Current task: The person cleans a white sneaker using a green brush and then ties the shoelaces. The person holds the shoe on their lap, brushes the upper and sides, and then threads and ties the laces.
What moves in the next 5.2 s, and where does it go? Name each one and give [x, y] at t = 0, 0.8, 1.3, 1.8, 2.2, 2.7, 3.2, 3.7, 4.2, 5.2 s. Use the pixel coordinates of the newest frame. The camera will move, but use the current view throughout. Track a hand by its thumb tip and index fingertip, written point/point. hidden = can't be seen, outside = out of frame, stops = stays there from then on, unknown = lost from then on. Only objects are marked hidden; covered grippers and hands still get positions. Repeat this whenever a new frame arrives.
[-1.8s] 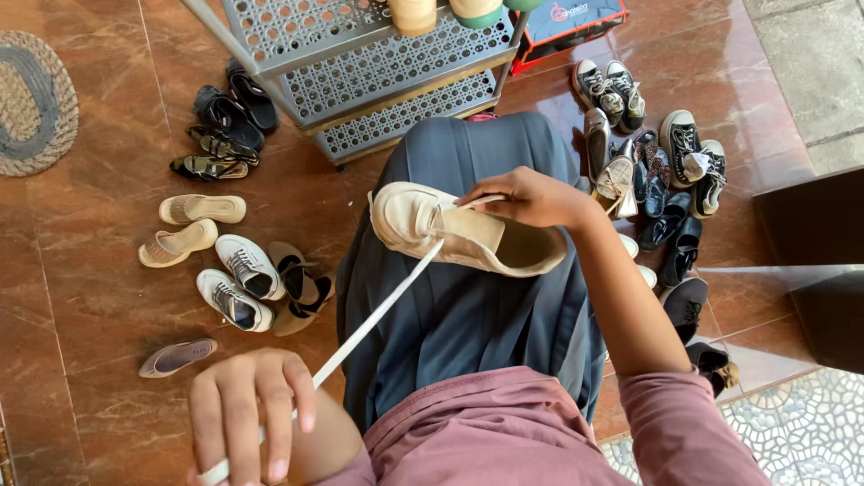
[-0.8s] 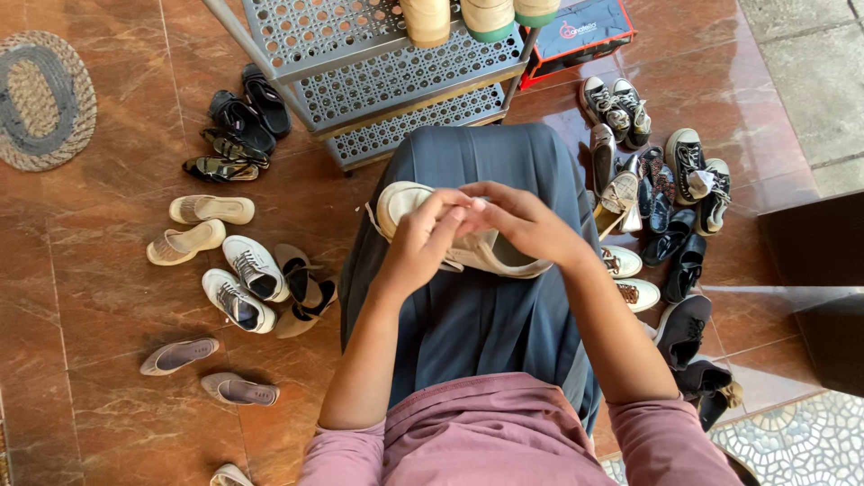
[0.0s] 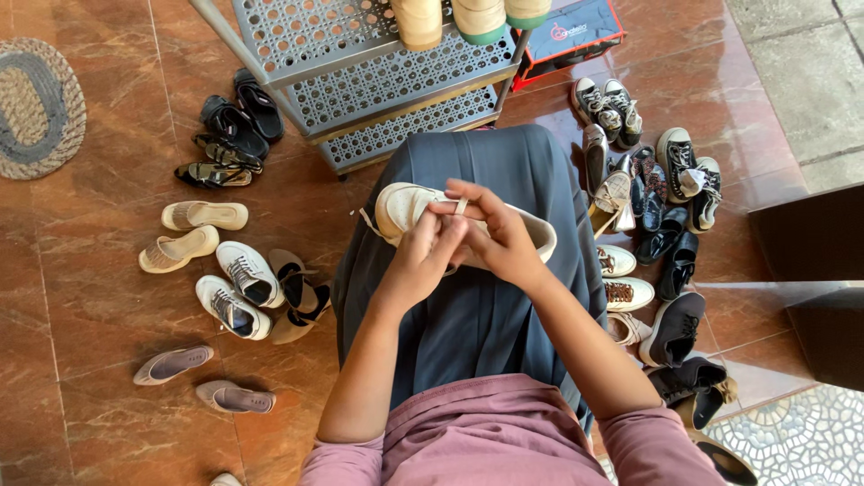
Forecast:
white sneaker: [463, 229] [456, 227] [458, 231] [455, 233] [454, 234] [456, 247] [457, 246] [458, 249] [457, 252] [450, 249]
white shoelace: [456, 216] [451, 220] [445, 249] [446, 234] [445, 230] [447, 226] [451, 224] [453, 227] [449, 241] [433, 247]
left hand: [461, 225]/[461, 213] [460, 215]/[469, 207] [454, 216]/[468, 207] [465, 218]/[465, 214] [471, 234]/[468, 232] [461, 236]/[459, 233] [462, 231]/[457, 233] [465, 232]/[461, 238] [467, 248]/[464, 250] [449, 268]/[446, 268]
right hand: [458, 225]/[451, 184] [460, 228]/[459, 198] [497, 209]/[502, 179] [485, 223]/[474, 205] [478, 217]/[475, 208] [471, 226]/[466, 215] [475, 224]/[474, 217] [477, 227]/[473, 221] [483, 239]/[471, 236] [486, 260]/[456, 238]

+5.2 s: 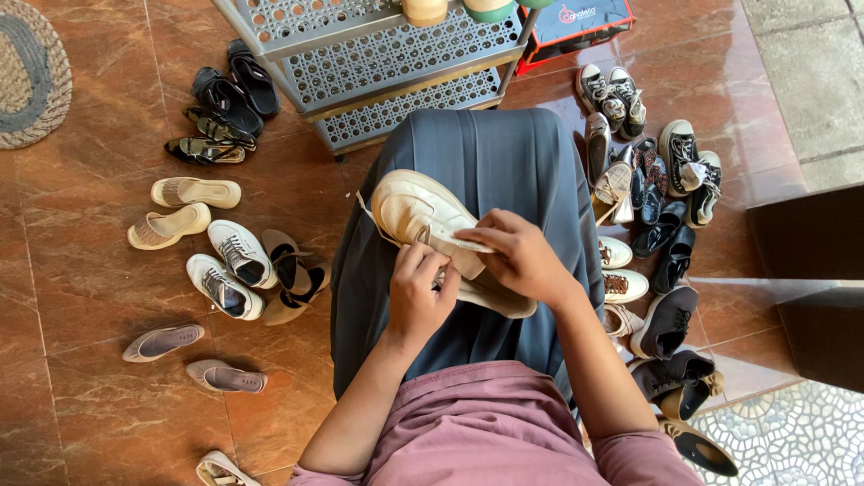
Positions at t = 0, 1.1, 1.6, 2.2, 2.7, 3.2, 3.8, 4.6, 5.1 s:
white shoelace: [435, 240] [447, 237] [519, 205] [462, 224] [511, 213] [530, 206] [477, 204] [471, 210] [471, 213]
left hand: [450, 262]/[447, 262] [455, 251]/[453, 244] [451, 263]/[440, 229] [455, 266]/[437, 231] [451, 268]/[433, 231] [453, 268]/[442, 239] [451, 268]/[451, 238] [451, 269]/[452, 234] [456, 267]/[448, 230]
right hand: [488, 255]/[459, 232] [468, 237]/[463, 236] [653, 175]/[639, 177] [478, 238]/[467, 215] [551, 197]/[557, 207] [592, 179]/[590, 197] [480, 234]/[464, 222] [473, 235]/[460, 224] [473, 227]/[475, 233]

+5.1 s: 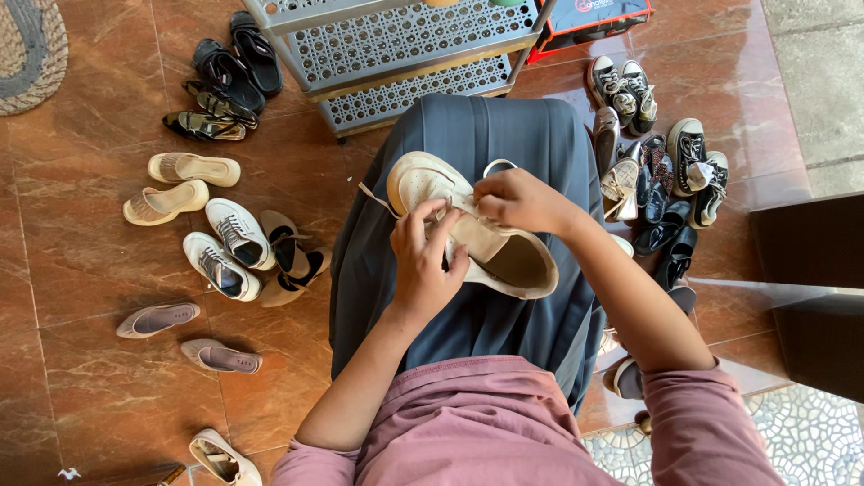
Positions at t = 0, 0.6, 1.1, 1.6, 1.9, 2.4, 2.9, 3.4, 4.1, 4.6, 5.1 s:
white shoelace: [482, 192] [486, 198] [481, 202] [497, 186] [493, 191] [484, 199] [549, 217] [489, 217] [517, 235] [517, 230] [487, 215]
left hand: [465, 248]/[459, 210] [469, 216]/[462, 207] [463, 218]/[462, 215] [463, 248]/[418, 222] [466, 256]/[454, 230] [450, 224]/[458, 206] [446, 229]/[448, 216] [449, 239]/[453, 227] [450, 235]/[450, 225] [458, 248]/[460, 248] [454, 239]/[445, 240]
right hand: [484, 207]/[485, 213] [487, 196]/[478, 206] [480, 206]/[474, 220] [528, 164]/[524, 165] [519, 212]/[516, 192] [515, 244]/[516, 236] [767, 236]/[762, 240] [504, 238]/[500, 235] [526, 248]/[520, 249] [531, 225]/[524, 217] [477, 246]/[472, 232]

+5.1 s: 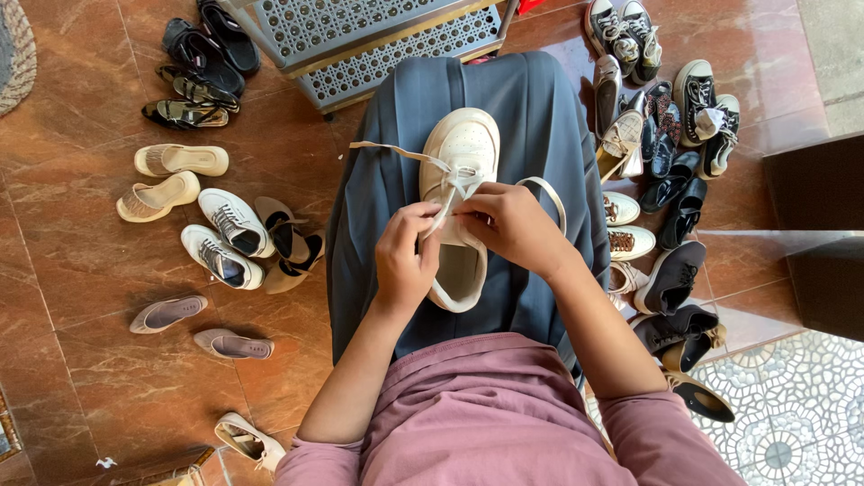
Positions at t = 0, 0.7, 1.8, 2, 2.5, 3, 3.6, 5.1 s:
white shoelace: [473, 192] [465, 188] [416, 188] [397, 195] [441, 201] [367, 215] [431, 195] [439, 190]
left hand: [439, 220]/[429, 222] [437, 212]/[426, 216] [350, 174]/[339, 175] [279, 173]/[272, 178] [426, 220]/[425, 218] [164, 226]/[199, 249] [439, 202]/[432, 174] [433, 208]/[434, 206]
right hand: [464, 225]/[457, 211] [463, 214]/[463, 205] [476, 216]/[480, 205] [506, 202]/[504, 210] [473, 202]/[482, 177] [473, 243]/[514, 144] [490, 200]/[486, 185] [473, 222]/[477, 184]

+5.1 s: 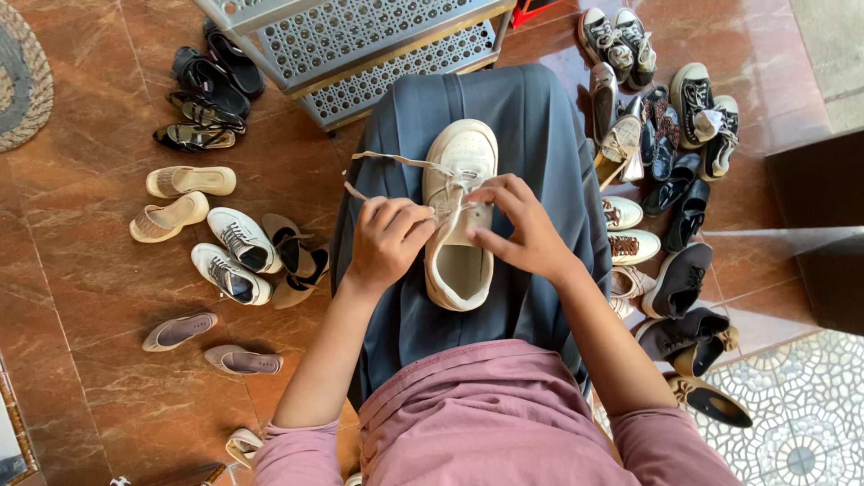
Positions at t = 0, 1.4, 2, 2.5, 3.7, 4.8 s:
white shoelace: [435, 205] [391, 197] [497, 209] [510, 212] [498, 204] [471, 197]
left hand: [430, 223]/[431, 221] [240, 157]/[259, 148] [484, 229]/[494, 220] [485, 228]/[483, 225] [501, 207]/[499, 217] [492, 215]/[486, 219]
right hand: [470, 235]/[471, 198] [471, 233]/[478, 199] [493, 228]/[491, 213] [506, 228]/[496, 205] [521, 201]/[512, 197] [497, 225]/[492, 215]

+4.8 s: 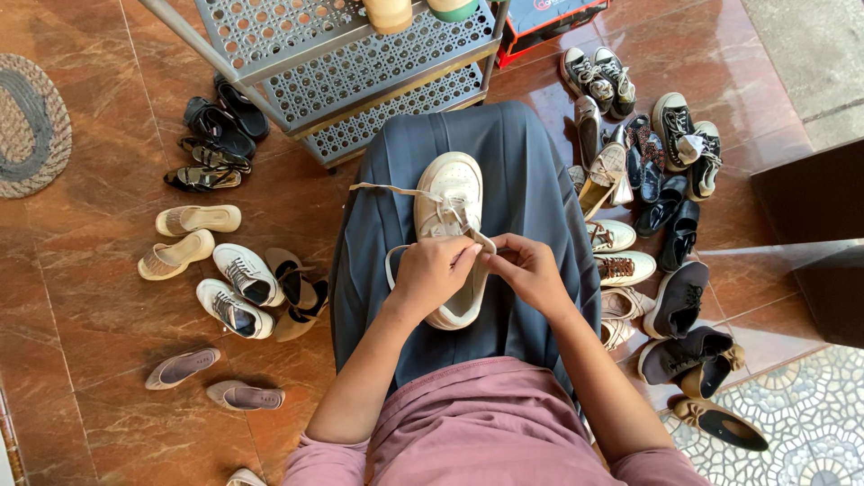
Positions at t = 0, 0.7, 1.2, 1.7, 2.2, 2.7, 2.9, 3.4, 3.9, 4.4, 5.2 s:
white sneaker: [451, 240] [429, 244] [427, 244] [424, 242] [439, 219] stops
white shoelace: [456, 232] [424, 243] [498, 244] [526, 243] [481, 252] [481, 238] [478, 232] [459, 230] [454, 230] [454, 223] [449, 225]
left hand: [477, 248]/[472, 252] [442, 267]/[440, 261] [411, 270]/[400, 233] [409, 265]/[405, 254] [415, 256]/[416, 253] [440, 250]/[433, 242] [441, 240]/[434, 220] [445, 232]/[441, 229] [438, 234]/[436, 229] [452, 232]/[450, 226] [450, 258]/[429, 238]
right hand: [485, 257]/[480, 248] [453, 261]/[452, 257] [606, 212]/[599, 220] [752, 216]/[735, 214] [457, 262]/[465, 249] [485, 241]/[491, 242] [486, 235]/[491, 238] [479, 237]/[485, 237] [473, 234]/[475, 233] [474, 235]/[477, 236] [461, 242]/[469, 232]

